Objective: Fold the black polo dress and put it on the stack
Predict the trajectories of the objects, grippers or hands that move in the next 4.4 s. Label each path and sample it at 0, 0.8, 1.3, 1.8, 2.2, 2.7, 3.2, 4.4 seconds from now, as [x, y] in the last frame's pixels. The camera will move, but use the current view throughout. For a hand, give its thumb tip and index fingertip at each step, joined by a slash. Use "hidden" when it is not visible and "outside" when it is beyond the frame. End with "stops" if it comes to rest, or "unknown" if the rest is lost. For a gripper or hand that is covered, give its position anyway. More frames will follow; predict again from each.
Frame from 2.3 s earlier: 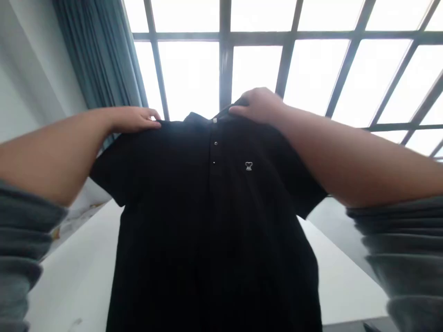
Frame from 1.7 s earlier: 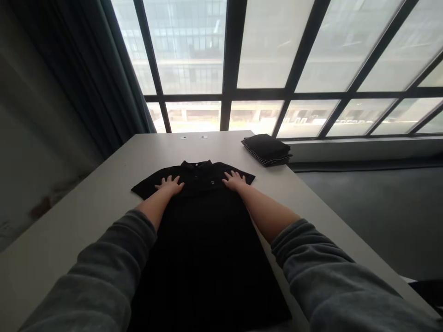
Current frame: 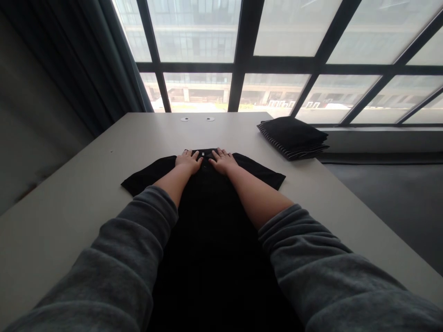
black polo dress: [211, 231] [210, 230] [207, 234] [207, 243] [206, 259] [207, 272] [206, 287] [207, 314]
left hand: [203, 157]/[197, 151] [190, 157]/[180, 150] [161, 172]/[158, 165] [125, 178]/[128, 171] [137, 275]/[153, 243] outside/[160, 326] outside outside
right hand: [209, 159]/[213, 150] [219, 163]/[221, 153] [249, 173]/[251, 162] [257, 171]/[255, 163] [257, 262]/[245, 232] outside/[253, 300] outside outside

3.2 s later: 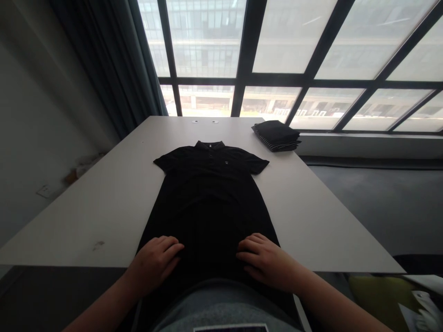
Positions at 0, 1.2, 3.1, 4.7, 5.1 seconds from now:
black polo dress: [209, 205] [210, 206] [207, 205] [215, 201] [213, 195]
left hand: [174, 252]/[183, 247] [132, 268]/[138, 267] unknown
right hand: [244, 266]/[234, 258] [291, 265]/[285, 266] [166, 181]/[169, 172] [155, 203]/[153, 195] [159, 193]/[153, 192]

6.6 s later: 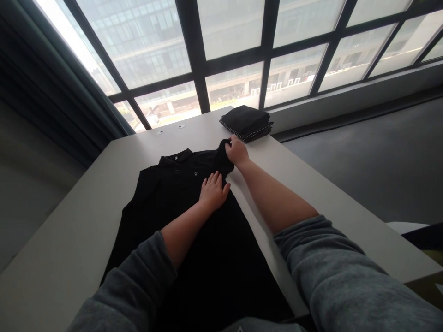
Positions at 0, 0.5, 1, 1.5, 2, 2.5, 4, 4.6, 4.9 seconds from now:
black polo dress: [201, 240] [199, 241] [185, 227] [194, 230] [199, 226] [198, 229] [178, 241] [171, 235] [171, 235]
left hand: [229, 183]/[223, 175] [237, 194]/[235, 182] [222, 279]/[230, 243] [159, 211]/[157, 199] [155, 177]/[148, 173] [152, 180]/[149, 176] [129, 323]/[129, 287] [128, 324]/[128, 289] [125, 328]/[128, 293]
right hand: [228, 144]/[230, 141] [197, 159]/[197, 155] [193, 187]/[188, 177] [197, 163]/[204, 153] [199, 163]/[206, 152] [198, 166]/[201, 155] [229, 286]/[220, 250] [194, 282]/[187, 253] [115, 281]/[126, 250]

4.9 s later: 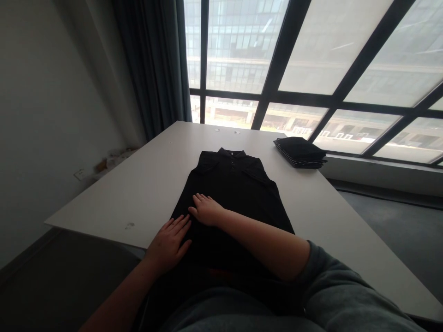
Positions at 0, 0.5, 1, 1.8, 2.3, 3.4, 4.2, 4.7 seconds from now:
black polo dress: [228, 201] [228, 201] [228, 201] [228, 201] [213, 212] [236, 213] [229, 204] [233, 204]
left hand: [189, 239]/[192, 221] [186, 242]/[192, 224] [185, 244]/[189, 231] [185, 244]/[189, 228] [166, 243]/[165, 248] [231, 268]/[234, 257] [214, 241]/[221, 215] [217, 246]/[228, 240]
right hand: [189, 209]/[193, 195] [173, 208]/[179, 191] [154, 219]/[157, 198] [160, 214]/[156, 202] [195, 161]/[199, 158] [231, 160]/[234, 159] [217, 154]/[219, 149] [234, 149]/[235, 146]

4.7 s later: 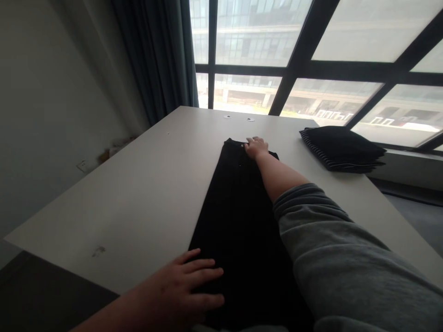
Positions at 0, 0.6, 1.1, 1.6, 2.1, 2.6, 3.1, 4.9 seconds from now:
black polo dress: [239, 219] [247, 215] [241, 217] [235, 221] [234, 226] [237, 228] [241, 253] [236, 228]
left hand: [206, 310]/[223, 302] outside outside outside/[232, 320] [207, 330]/[223, 312] [196, 315]/[219, 313] outside [230, 156]/[223, 145]
right hand: [245, 144]/[247, 139] [276, 157]/[274, 159] [262, 150]/[268, 148] [240, 152]/[245, 148] [236, 186]/[234, 171] outside/[228, 307] outside [262, 160]/[261, 159]

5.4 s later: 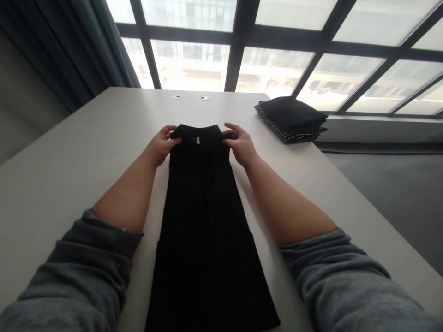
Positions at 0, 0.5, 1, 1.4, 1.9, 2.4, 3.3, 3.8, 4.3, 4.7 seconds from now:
black polo dress: [206, 226] [206, 244] [206, 249] [208, 246] [207, 244] [207, 241] [205, 257] outside [208, 235] [208, 231]
left hand: [182, 140]/[179, 130] [173, 169]/[174, 162] [162, 197]/[176, 194] [190, 173]/[194, 161] [193, 180]/[195, 166] [200, 190]/[200, 169] outside outside [167, 211]/[170, 208] [169, 204]/[172, 200]
right hand: [222, 139]/[224, 125] [237, 166]/[226, 155] [245, 190]/[229, 188] [233, 166]/[225, 161] [228, 166]/[226, 165] [212, 186]/[206, 167] [265, 296]/[240, 279] outside/[292, 328] [241, 206]/[235, 199] [241, 199]/[236, 194]

